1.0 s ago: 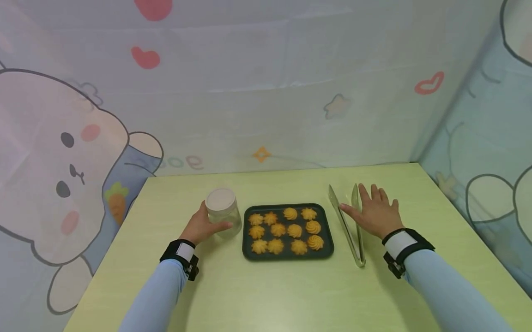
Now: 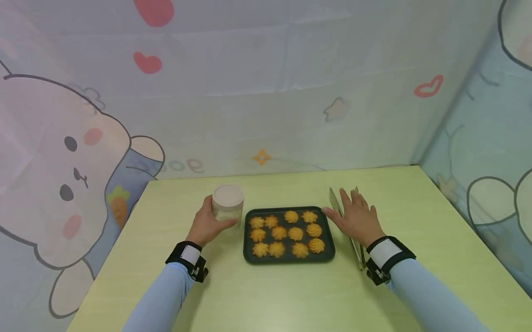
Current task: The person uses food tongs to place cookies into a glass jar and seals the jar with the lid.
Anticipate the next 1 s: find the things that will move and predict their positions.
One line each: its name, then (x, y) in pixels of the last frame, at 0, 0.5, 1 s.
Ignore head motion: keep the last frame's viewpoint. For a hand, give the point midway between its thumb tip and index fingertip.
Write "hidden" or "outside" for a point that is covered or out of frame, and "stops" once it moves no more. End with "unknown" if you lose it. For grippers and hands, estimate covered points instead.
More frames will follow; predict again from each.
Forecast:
clear glass jar: (228, 211) (232, 209) (246, 212)
white round jar lid: (228, 196) (238, 197) (254, 201)
left hand: (238, 203) (245, 203) (255, 205)
right hand: (335, 197) (319, 196) (304, 194)

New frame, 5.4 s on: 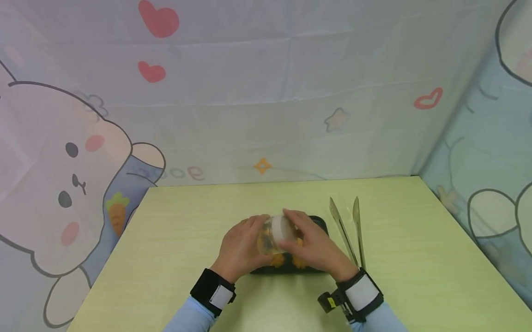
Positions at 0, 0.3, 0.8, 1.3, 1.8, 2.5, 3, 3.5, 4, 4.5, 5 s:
clear glass jar: (265, 237) (266, 237) (266, 238) (266, 235) (257, 225) (226, 212) (216, 214) (217, 219) (219, 224) stops
white round jar lid: (282, 231) (283, 231) (283, 232) (292, 224) (308, 219) (352, 210) (383, 220) (392, 229) (393, 233) (394, 238) (396, 240)
left hand: (279, 231) (279, 231) (279, 231) (275, 229) (265, 220) (237, 204) (228, 206) (229, 212) (232, 217) (231, 217) (223, 215)
right hand: (286, 221) (289, 214) (285, 219) (293, 215) (309, 209) (351, 200) (377, 212) (388, 223) (388, 227) (387, 231) (369, 217)

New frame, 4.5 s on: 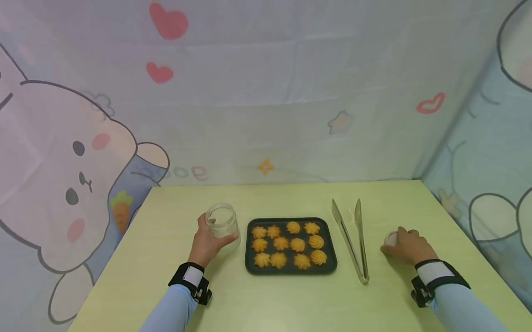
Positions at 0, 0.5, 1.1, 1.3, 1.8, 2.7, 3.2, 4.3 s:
metal food tongs: (355, 241) (355, 241) (355, 241) (355, 239) (354, 238) (346, 225) (333, 221) (325, 220)
left hand: (234, 218) (226, 215) (222, 217) (222, 216) (222, 216) (226, 216) (228, 216) (231, 217)
right hand: (389, 233) (371, 219) (351, 236) (348, 239) (352, 241) (348, 225) (336, 220) (332, 226)

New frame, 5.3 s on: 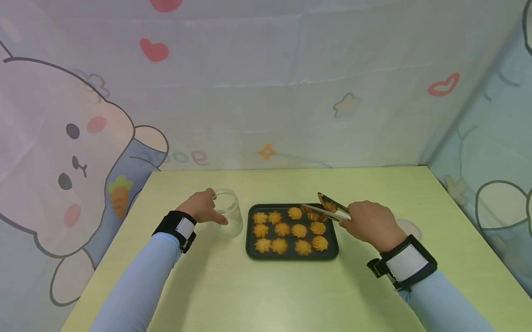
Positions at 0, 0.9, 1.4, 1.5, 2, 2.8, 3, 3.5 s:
metal food tongs: (338, 213) (338, 213) (341, 215) (341, 217) (338, 222) (336, 225) (337, 225) (333, 216)
golden swirl cookie: (318, 228) (318, 228) (318, 228) (318, 228) (318, 228) (318, 227) (318, 226) (312, 217)
right hand: (348, 221) (349, 220) (351, 222) (351, 225) (351, 230) (346, 232) (347, 231) (346, 224)

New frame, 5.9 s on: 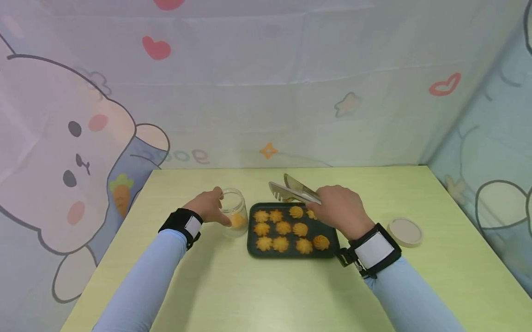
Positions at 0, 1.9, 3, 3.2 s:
metal food tongs: (308, 195) (334, 217) stops
right hand: (317, 205) (343, 227) stops

